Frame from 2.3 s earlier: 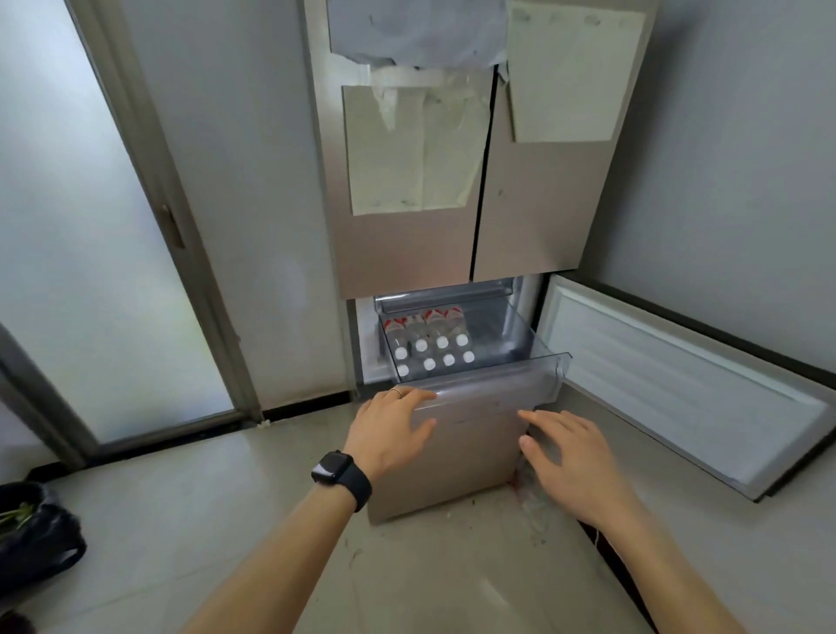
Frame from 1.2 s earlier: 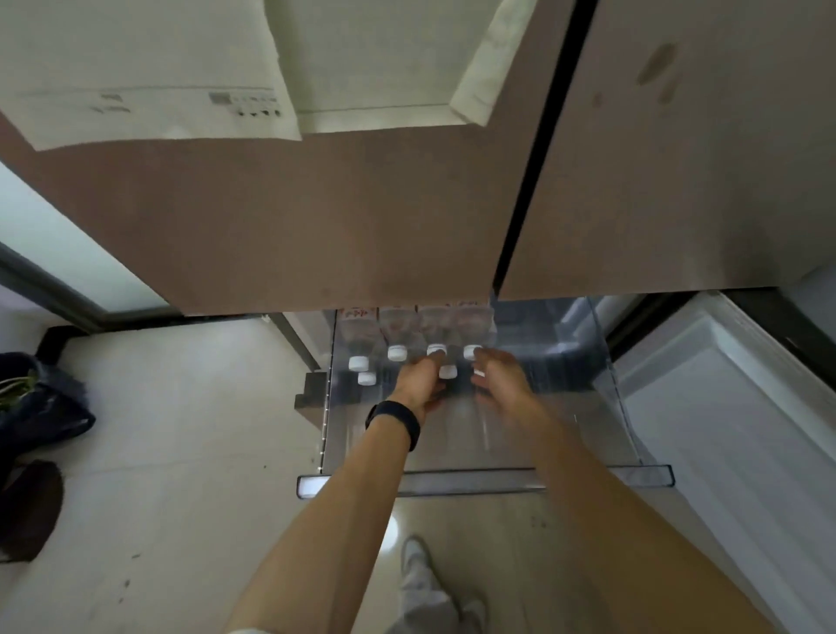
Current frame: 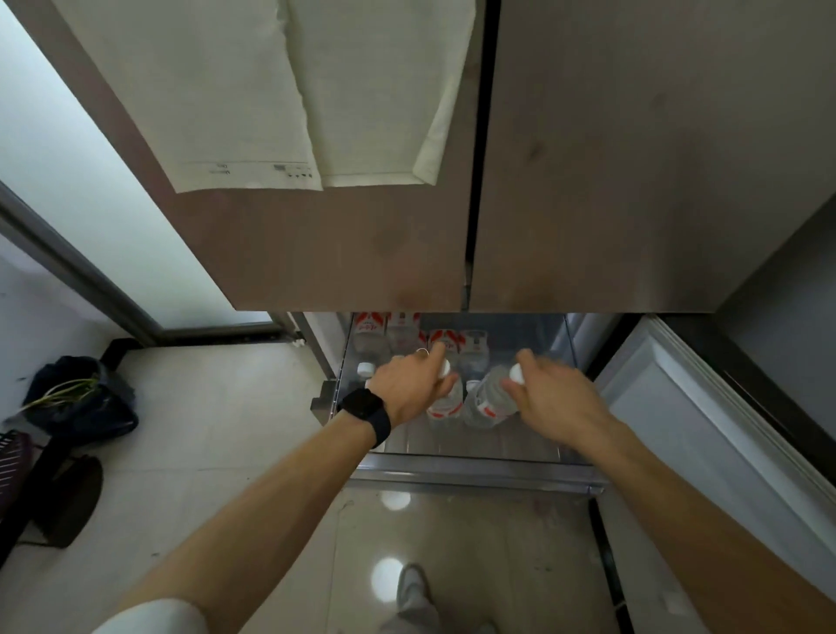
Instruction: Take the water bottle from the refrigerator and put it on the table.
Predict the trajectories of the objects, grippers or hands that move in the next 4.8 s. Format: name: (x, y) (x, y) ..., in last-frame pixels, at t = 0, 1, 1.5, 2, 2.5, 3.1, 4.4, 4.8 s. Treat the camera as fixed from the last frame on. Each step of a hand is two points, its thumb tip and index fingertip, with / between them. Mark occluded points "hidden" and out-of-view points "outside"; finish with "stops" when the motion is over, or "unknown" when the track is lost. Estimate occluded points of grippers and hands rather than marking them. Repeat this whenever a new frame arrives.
clear water bottle with white cap and red label: (444, 393) (442, 402) (431, 387) (199, 619) hidden hidden hidden hidden
clear water bottle with white cap and red label: (494, 396) (487, 406) (490, 400) (334, 485) outside hidden outside outside
left hand: (453, 373)/(435, 363) (458, 426)/(450, 375) (449, 416)/(436, 367) outside/(194, 579) unknown
right hand: (505, 378)/(524, 372) (460, 424)/(477, 383) (456, 426)/(483, 378) outside/(293, 540) unknown

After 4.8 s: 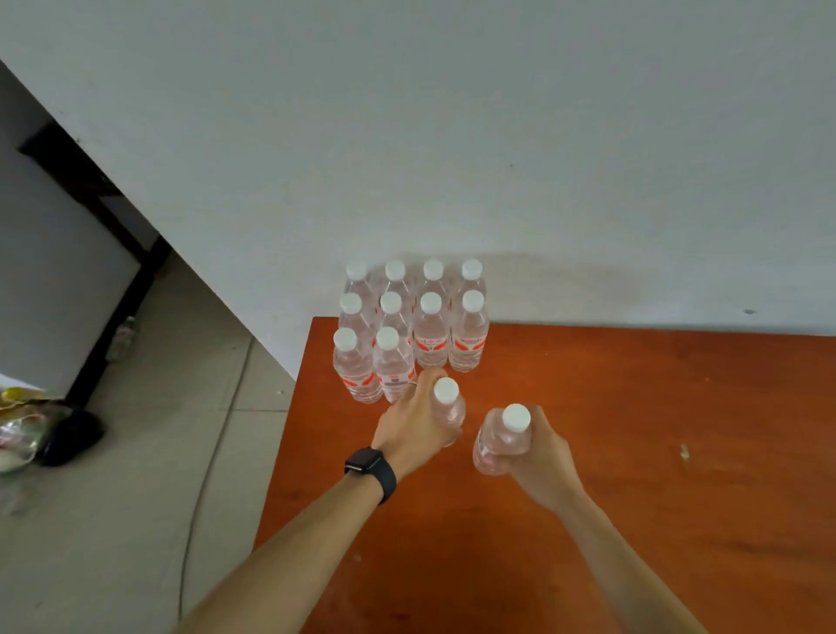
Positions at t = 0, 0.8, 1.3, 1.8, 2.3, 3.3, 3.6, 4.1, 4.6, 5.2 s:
clear water bottle with white cap and red label: (445, 410) (450, 371) (439, 370) (439, 361) (436, 363) (432, 369) stops
clear water bottle with white cap and red label: (502, 438) (486, 388) (476, 382) (476, 367) (492, 368) (492, 368) (492, 368) (548, 389) (543, 408) (487, 374)
left hand: (460, 419)/(447, 378) (463, 349)/(461, 320) (448, 342)/(448, 327) (447, 334)/(446, 323) (472, 362)/(484, 337) (708, 545)/(684, 509) (556, 485)/(548, 460) (475, 477)/(475, 437) (472, 480)/(470, 437) (436, 482)/(436, 434)
right hand: (484, 459)/(508, 416) (465, 391)/(497, 357) (452, 383)/(480, 351) (448, 374)/(477, 334) (511, 396)/(528, 362) outside (690, 562)/(688, 519) (553, 433)/(575, 379) (575, 442)/(594, 409) (496, 375)/(501, 351)

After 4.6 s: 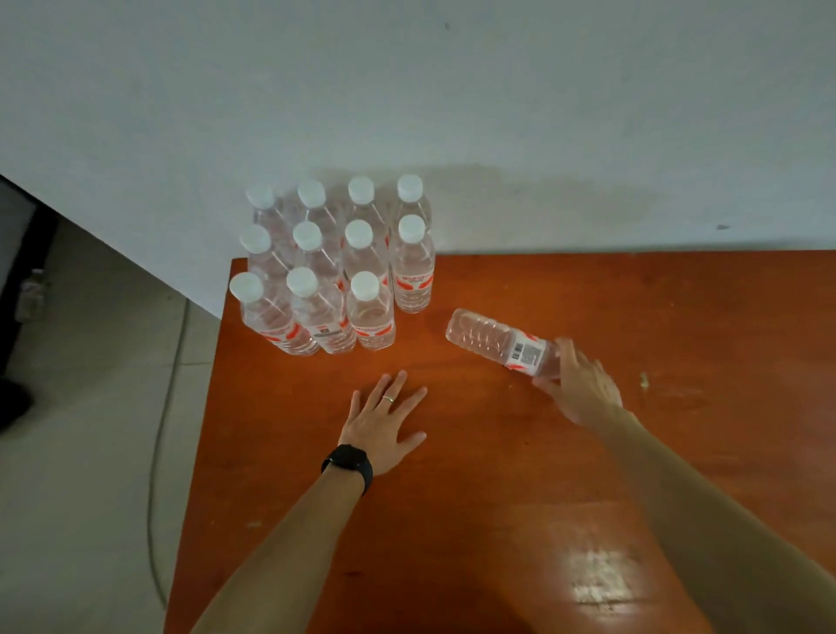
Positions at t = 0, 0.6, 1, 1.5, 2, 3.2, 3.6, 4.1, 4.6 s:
clear water bottle with white cap and red label: (503, 344) (438, 314) (422, 308) (414, 309) (410, 306) hidden hidden hidden hidden
left hand: (424, 429)/(422, 384) (384, 435)/(384, 384) stops
right hand: (533, 381)/(554, 345) (440, 318)/(446, 288) (411, 304)/(409, 272) (409, 305)/(409, 272) (423, 323)/(442, 252) unknown

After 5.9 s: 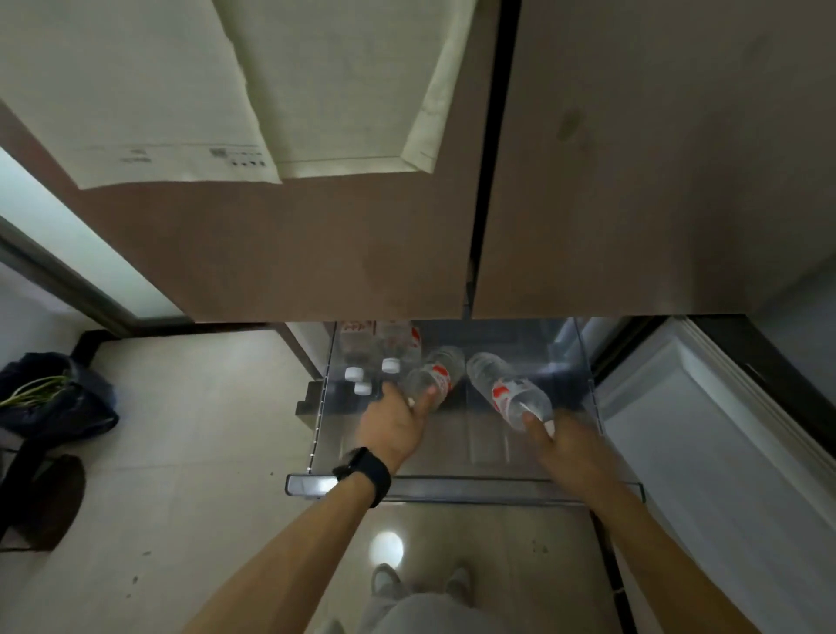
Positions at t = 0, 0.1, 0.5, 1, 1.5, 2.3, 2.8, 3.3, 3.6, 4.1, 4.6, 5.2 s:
clear water bottle with white cap and red label: (432, 378) (431, 393) (436, 406) (439, 399) (441, 398) outside hidden hidden hidden hidden hidden hidden
clear water bottle with white cap and red label: (509, 392) (515, 404) (482, 413) (485, 399) (486, 399) outside hidden hidden hidden hidden hidden hidden
left hand: (428, 386)/(398, 392) (424, 384)/(394, 377) (446, 400)/(430, 372) (460, 410)/(441, 369) (461, 424)/(441, 381) outside unknown
right hand: (526, 410)/(539, 430) (539, 412)/(558, 419) (485, 406)/(497, 389) (484, 415)/(491, 369) (460, 424)/(472, 391) outside unknown

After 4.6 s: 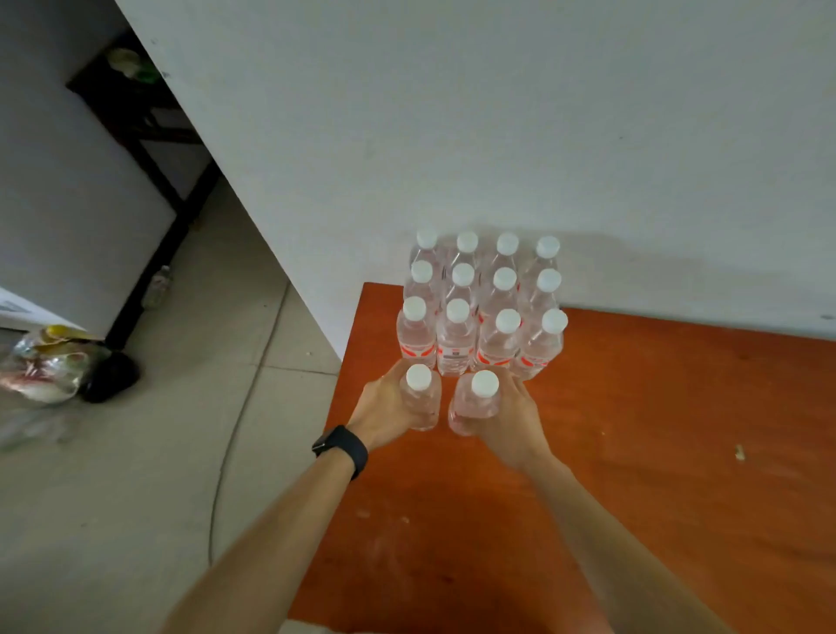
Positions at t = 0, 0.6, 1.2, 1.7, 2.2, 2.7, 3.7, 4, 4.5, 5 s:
clear water bottle with white cap and red label: (419, 396) (418, 379) (417, 383) (415, 375) (414, 373) (410, 369) hidden hidden hidden hidden
clear water bottle with white cap and red label: (474, 401) (462, 378) (461, 384) (458, 380) (456, 379) (451, 374) hidden hidden hidden hidden
left hand: (440, 412)/(426, 367) (436, 406)/(403, 359) (434, 405)/(416, 375) (429, 395)/(413, 372) (434, 399)/(413, 370) (453, 449)/(446, 432) unknown
right hand: (458, 419)/(474, 374) (438, 396)/(471, 351) (438, 406)/(463, 367) (435, 402)/(457, 369) (434, 407)/(459, 367) (541, 487)/(545, 464) unknown

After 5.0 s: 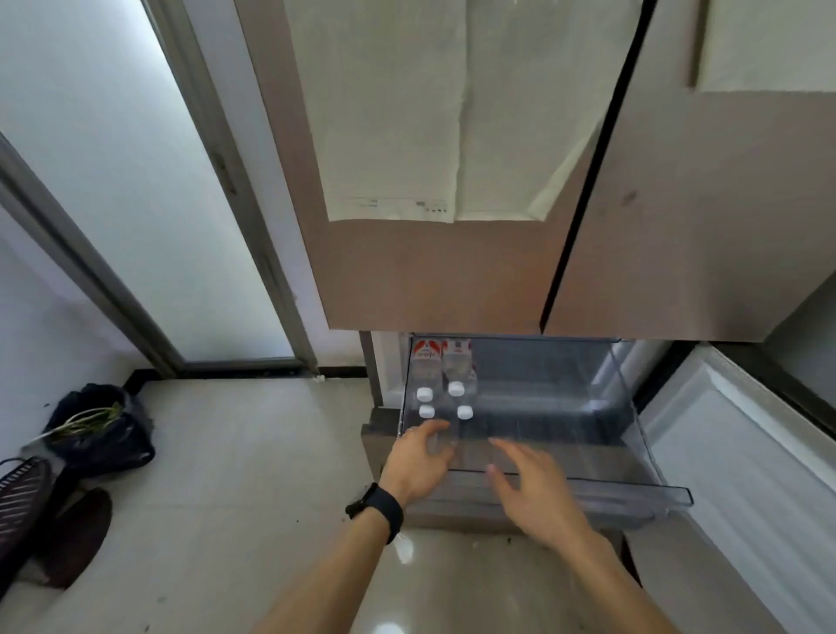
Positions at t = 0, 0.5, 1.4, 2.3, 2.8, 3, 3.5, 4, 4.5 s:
clear water bottle with white cap and red label: (427, 405) (425, 402) (428, 371) (526, 424) (523, 419) (521, 418) (520, 421) (362, 462) hidden
clear water bottle with white cap and red label: (465, 397) (466, 390) (497, 374) (562, 426) (560, 430) (560, 430) (559, 428) (425, 435) outside
left hand: (455, 446)/(449, 423) (439, 398)/(438, 404) (431, 380)/(416, 393) (539, 406)/(524, 391) (544, 430)/(520, 390) (550, 441)/(517, 383) (540, 443)/(526, 404) (400, 494)/(364, 432) unknown
right hand: (490, 466)/(491, 436) (461, 398)/(465, 394) (513, 377)/(517, 393) (564, 396)/(586, 399) (563, 431)/(581, 408) (548, 448)/(561, 404) (545, 444)/(556, 411) (398, 498)/(408, 417) unknown

